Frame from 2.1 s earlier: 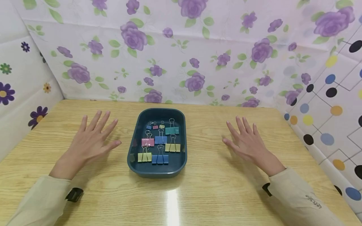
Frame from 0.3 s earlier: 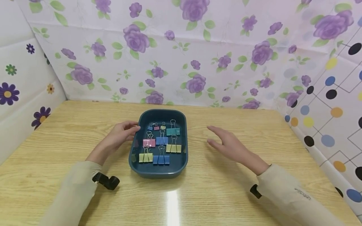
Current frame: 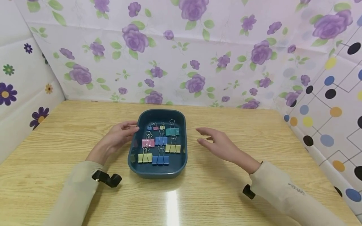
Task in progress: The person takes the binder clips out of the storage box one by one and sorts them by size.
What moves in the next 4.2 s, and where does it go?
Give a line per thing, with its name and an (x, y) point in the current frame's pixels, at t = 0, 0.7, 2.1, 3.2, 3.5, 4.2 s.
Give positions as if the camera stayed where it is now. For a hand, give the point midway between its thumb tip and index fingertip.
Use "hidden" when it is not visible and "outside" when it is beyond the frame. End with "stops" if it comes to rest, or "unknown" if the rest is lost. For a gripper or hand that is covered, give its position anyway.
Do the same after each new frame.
large blue binder clip: (160, 160) (160, 160) (160, 161) (161, 148) (166, 138) (180, 125)
right hand: (194, 133) (177, 135) (158, 147) (158, 133) (162, 124) (176, 111)

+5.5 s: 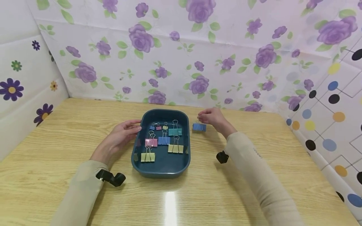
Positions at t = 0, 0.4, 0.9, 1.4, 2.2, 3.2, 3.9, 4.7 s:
large yellow binder clip: (176, 149) (176, 149) (176, 149) (176, 149) (176, 149) (176, 149) (171, 155) (166, 158)
right hand: (197, 115) (196, 118) (197, 116) (200, 112) (186, 122) (170, 131) (165, 140) (161, 145)

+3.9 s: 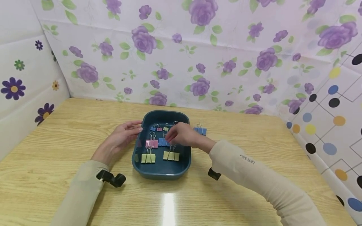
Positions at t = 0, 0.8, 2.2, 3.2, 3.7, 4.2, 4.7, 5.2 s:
large yellow binder clip: (171, 156) (167, 159) (200, 120) (215, 130) (218, 133) stops
right hand: (166, 141) (162, 146) (194, 108) (210, 119) (213, 121) (213, 122) (212, 115) (195, 114)

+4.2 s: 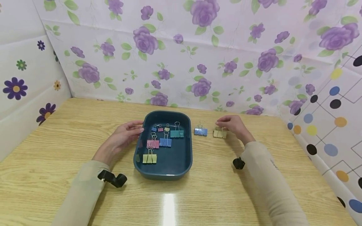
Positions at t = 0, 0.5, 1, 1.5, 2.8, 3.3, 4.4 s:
large teal binder clip: (177, 134) (177, 134) (177, 134) (177, 134) (174, 134) (176, 129) (213, 118)
right hand: (214, 122) (213, 115) (196, 114) (181, 115) (172, 122) (173, 117) (209, 106)

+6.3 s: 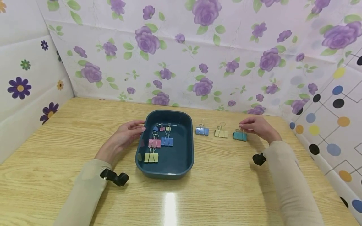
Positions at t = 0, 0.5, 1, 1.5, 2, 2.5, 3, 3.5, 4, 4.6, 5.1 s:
medium yellow binder clip: (151, 158) (151, 158) (151, 158) (151, 158) (151, 158) (151, 158) (151, 158) (152, 160) (162, 155) (175, 135) (192, 129)
right hand: (237, 125) (237, 117) (220, 109) (197, 112) (174, 124) (158, 139) (152, 144) (149, 149) (160, 143) (172, 124) (188, 118)

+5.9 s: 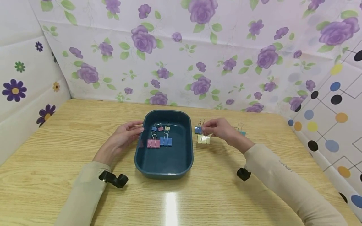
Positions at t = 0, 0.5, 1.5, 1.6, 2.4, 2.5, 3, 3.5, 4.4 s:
medium blue binder clip: (166, 142) (166, 142) (166, 142) (166, 142) (166, 142) (166, 142) (166, 142) (165, 142) (168, 128)
right hand: (200, 128) (200, 133) (203, 125) (202, 124) (177, 124) (174, 125) (166, 128) (163, 131) (166, 117)

